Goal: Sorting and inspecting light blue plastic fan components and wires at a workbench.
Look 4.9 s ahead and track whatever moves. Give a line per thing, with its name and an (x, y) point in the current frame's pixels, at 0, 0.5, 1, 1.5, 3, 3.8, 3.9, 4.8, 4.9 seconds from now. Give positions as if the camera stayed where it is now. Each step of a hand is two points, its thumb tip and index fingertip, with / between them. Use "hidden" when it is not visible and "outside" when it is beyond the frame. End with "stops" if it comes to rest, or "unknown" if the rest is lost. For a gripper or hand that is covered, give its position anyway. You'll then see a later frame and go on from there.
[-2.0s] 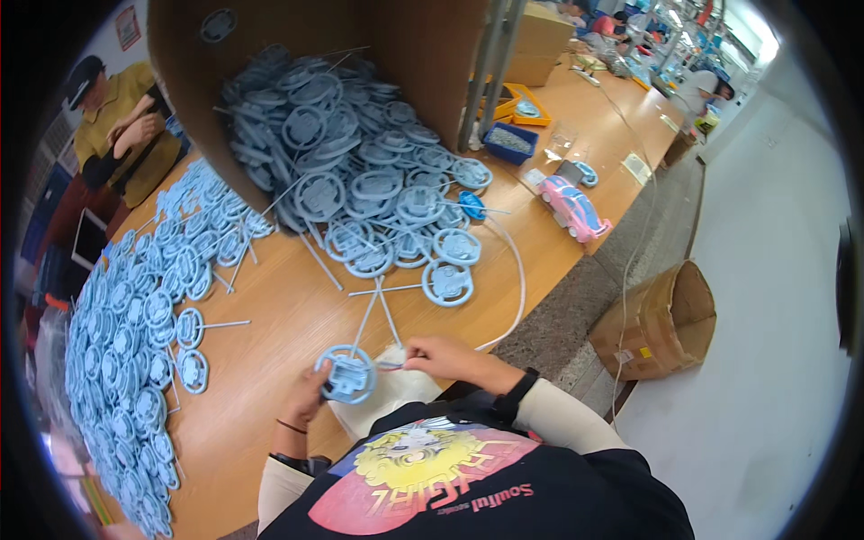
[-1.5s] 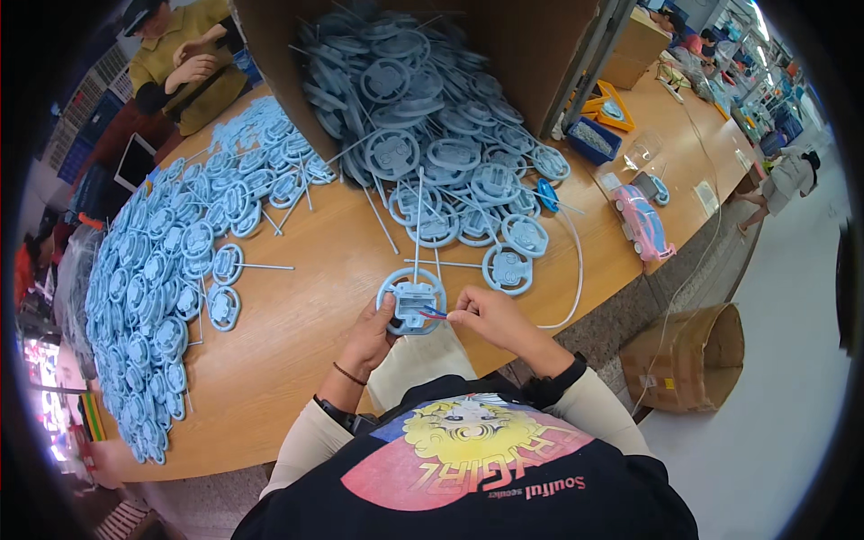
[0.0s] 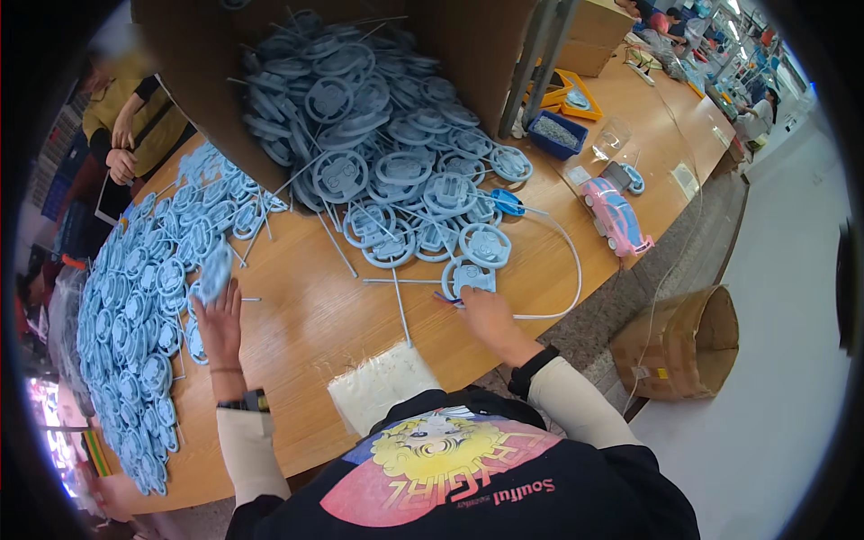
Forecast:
red and blue test leads on white cable: (448, 300) (442, 289) (418, 297) (429, 312) (412, 330) (477, 273) (461, 280) (420, 313) (425, 311)
light blue plastic wheel with antenna: (216, 270) (247, 251) stops
light blue plastic wheel with antenna: (468, 279) (433, 326) (389, 305) (406, 300) (405, 317) hidden hidden hidden hidden
light blue plastic wheel with antenna: (485, 246) (485, 246) (485, 246) (485, 246) (485, 246) (481, 265) (457, 303) (390, 297) (394, 301)
left hand: (201, 295)/(222, 277) (400, 310)/(424, 306) (365, 307)/(377, 295) (379, 301)/(389, 291) (373, 307)/(396, 307) (305, 267)/(320, 260) (378, 299)/(390, 296) (365, 296)/(374, 284) (370, 298)/(378, 287)
right hand: (459, 309)/(466, 299) (451, 304)/(452, 307) (436, 303)/(444, 296) (447, 312)/(458, 310) (428, 329)/(441, 324) (475, 284)/(483, 275) (469, 295)/(475, 290) (441, 313)/(445, 313) (444, 313)/(448, 312)

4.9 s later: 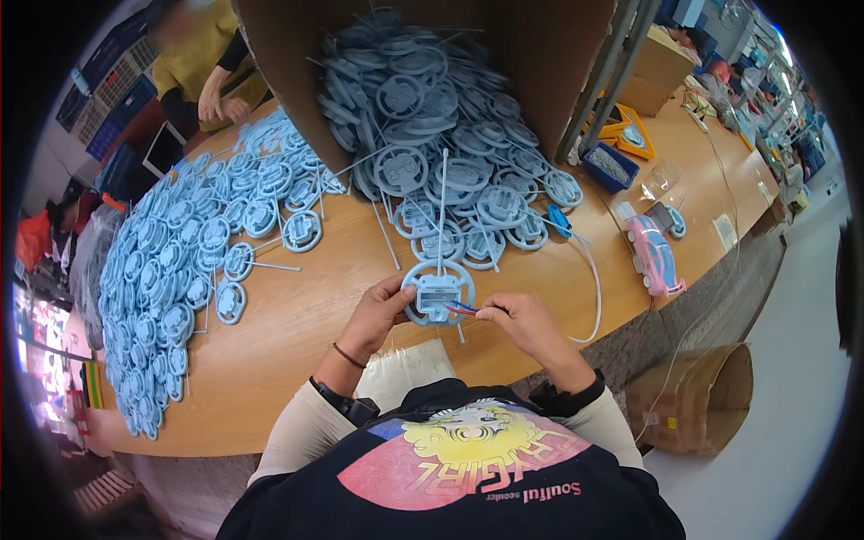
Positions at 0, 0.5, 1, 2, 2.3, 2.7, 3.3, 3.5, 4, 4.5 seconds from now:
red and blue test leads on white cable: (463, 309) (455, 314) (441, 320) (441, 330) (446, 339) (452, 329) (450, 324) (450, 328) (449, 337) (452, 328)
light blue plastic wheel with antenna: (437, 293) (451, 299) (443, 305) (442, 312) (444, 318) (443, 313) stops
left hand: (413, 288)/(422, 279) (421, 290)/(432, 286) (407, 293)/(433, 299) (419, 312)/(428, 312) (421, 314)/(432, 316) (421, 311)/(431, 314) (423, 305)/(434, 304) (426, 309)/(437, 306) (428, 316)/(438, 315) (427, 312)/(438, 314)
right hand: (481, 314)/(485, 315) (472, 319)/(479, 317) (458, 326)/(467, 326) (447, 335)/(449, 320) (450, 341)/(450, 327) (462, 336)/(477, 299) (456, 332)/(461, 298) (454, 335)/(455, 318) (456, 339)/(457, 323) (458, 332)/(472, 324)

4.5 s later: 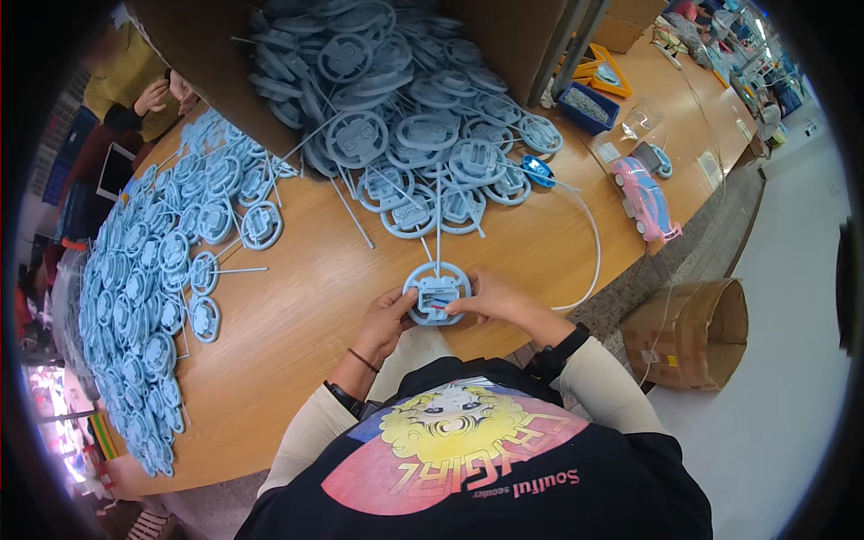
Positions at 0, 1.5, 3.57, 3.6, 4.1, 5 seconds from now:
red and blue test leads on white cable: (441, 305) (430, 303) (477, 289) (480, 287) (444, 279) (441, 291)
light blue plastic wheel with antenna: (409, 212) (409, 212) (411, 221) (406, 222) (411, 267) (431, 278)
left hand: (412, 291)/(423, 290) (395, 289)/(411, 286) (400, 242)/(388, 228) (393, 240)/(382, 229) (377, 259)/(383, 257) (403, 277)/(413, 274)
right hand: (449, 310)/(462, 297) (438, 311)/(466, 298) (479, 294)/(496, 296) (482, 293)/(499, 294) (462, 281)/(483, 275) (458, 291)/(478, 284)

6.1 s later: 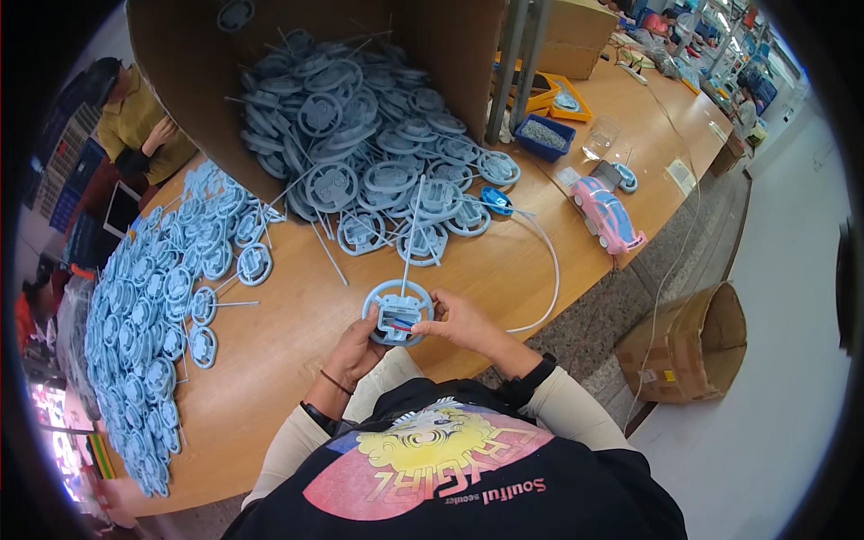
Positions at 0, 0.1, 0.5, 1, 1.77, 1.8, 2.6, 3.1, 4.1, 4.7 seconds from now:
red and blue test leads on white cable: (404, 325) (402, 328) (423, 338) (421, 331) (408, 326) (408, 327) (402, 308) (410, 307) (419, 292) (403, 312)
light blue plastic wheel with antenna: (398, 313) (396, 314) (265, 356) hidden hidden hidden hidden hidden hidden hidden
light blue plastic wheel with antenna: (390, 180) (390, 180) (390, 180) (390, 180) (396, 177) (399, 176) (374, 271) (399, 287) (406, 279) (380, 297)
left hand: (370, 305)/(394, 303) (369, 308)/(392, 307) (244, 334)/(257, 337) (359, 215)/(351, 198) (406, 204)/(406, 176) (413, 202)/(411, 174) (356, 260)/(360, 256) (373, 287)/(376, 278) (388, 266)/(412, 270) (363, 285)/(382, 290)
right hand: (414, 331)/(424, 305) (412, 333)/(421, 308) (434, 344)/(448, 337) (433, 338)/(446, 333) (422, 330)/(434, 329) (422, 331)/(434, 331) (417, 316)/(430, 319) (425, 312)/(440, 312) (432, 299)/(445, 300) (419, 311)/(433, 311)

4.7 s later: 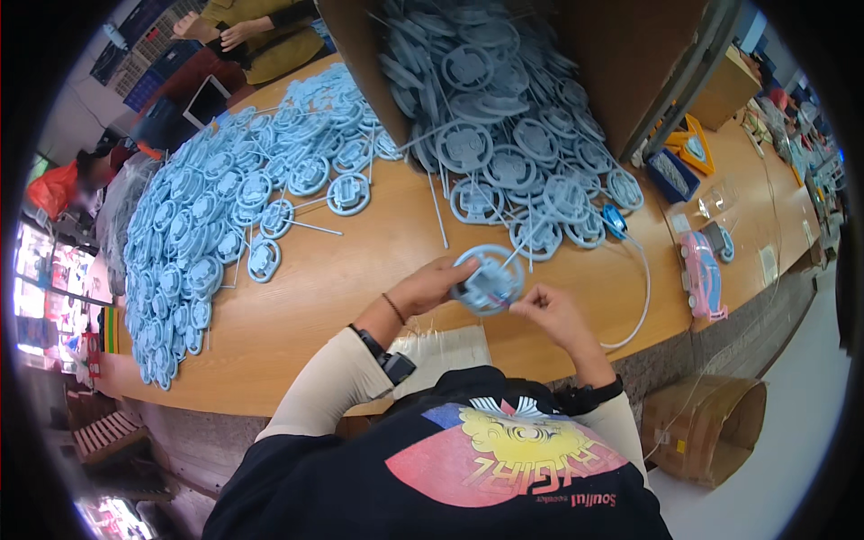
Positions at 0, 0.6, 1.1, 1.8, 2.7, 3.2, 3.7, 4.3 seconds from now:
red and blue test leads on white cable: (501, 301) (506, 324) stops
left hand: (473, 260)/(486, 270) (461, 257)/(468, 234) (632, 500)/(657, 469) (677, 378)/(703, 260) (657, 155)/(664, 144) (631, 172)/(637, 164) (644, 191)/(656, 183) (635, 199)/(651, 190)
right hand: (517, 306)/(528, 310) (514, 305)/(513, 299) (434, 330)/(405, 310) (492, 310)/(500, 297) (444, 285)/(429, 270) (468, 282)/(439, 268) (462, 287)/(448, 287) (475, 285)/(452, 287)

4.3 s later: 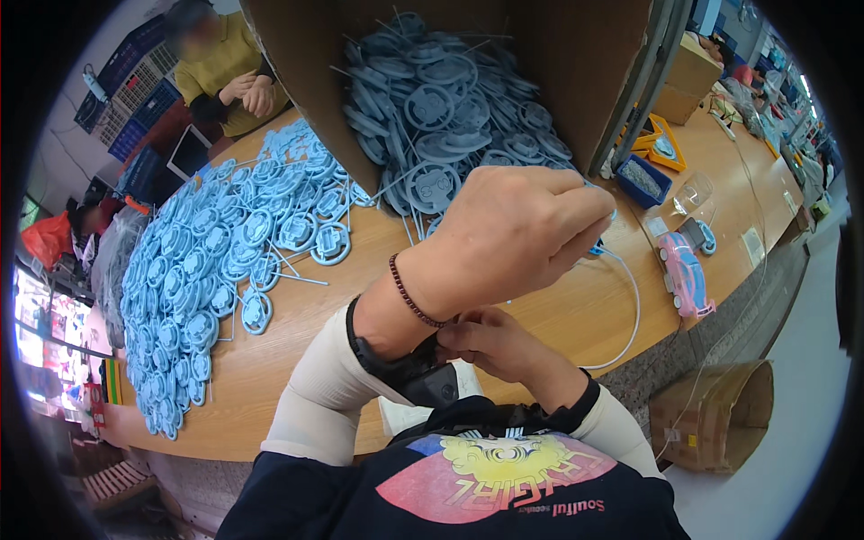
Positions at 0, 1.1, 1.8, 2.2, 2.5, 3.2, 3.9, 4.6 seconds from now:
left hand: (586, 223)/(601, 212) (562, 188)/(580, 168) (551, 177)/(569, 155) (556, 186)/(571, 161) (561, 186)/(568, 157) (556, 186)/(569, 158) (549, 204)/(577, 184) (564, 220)/(595, 201)
right hand: (447, 323)/(429, 326) (424, 350)/(418, 324) (425, 360)/(407, 342) (422, 358)/(403, 320) (421, 351)/(401, 326) (411, 363)/(416, 345) (420, 364)/(421, 353) (419, 362)/(412, 351)

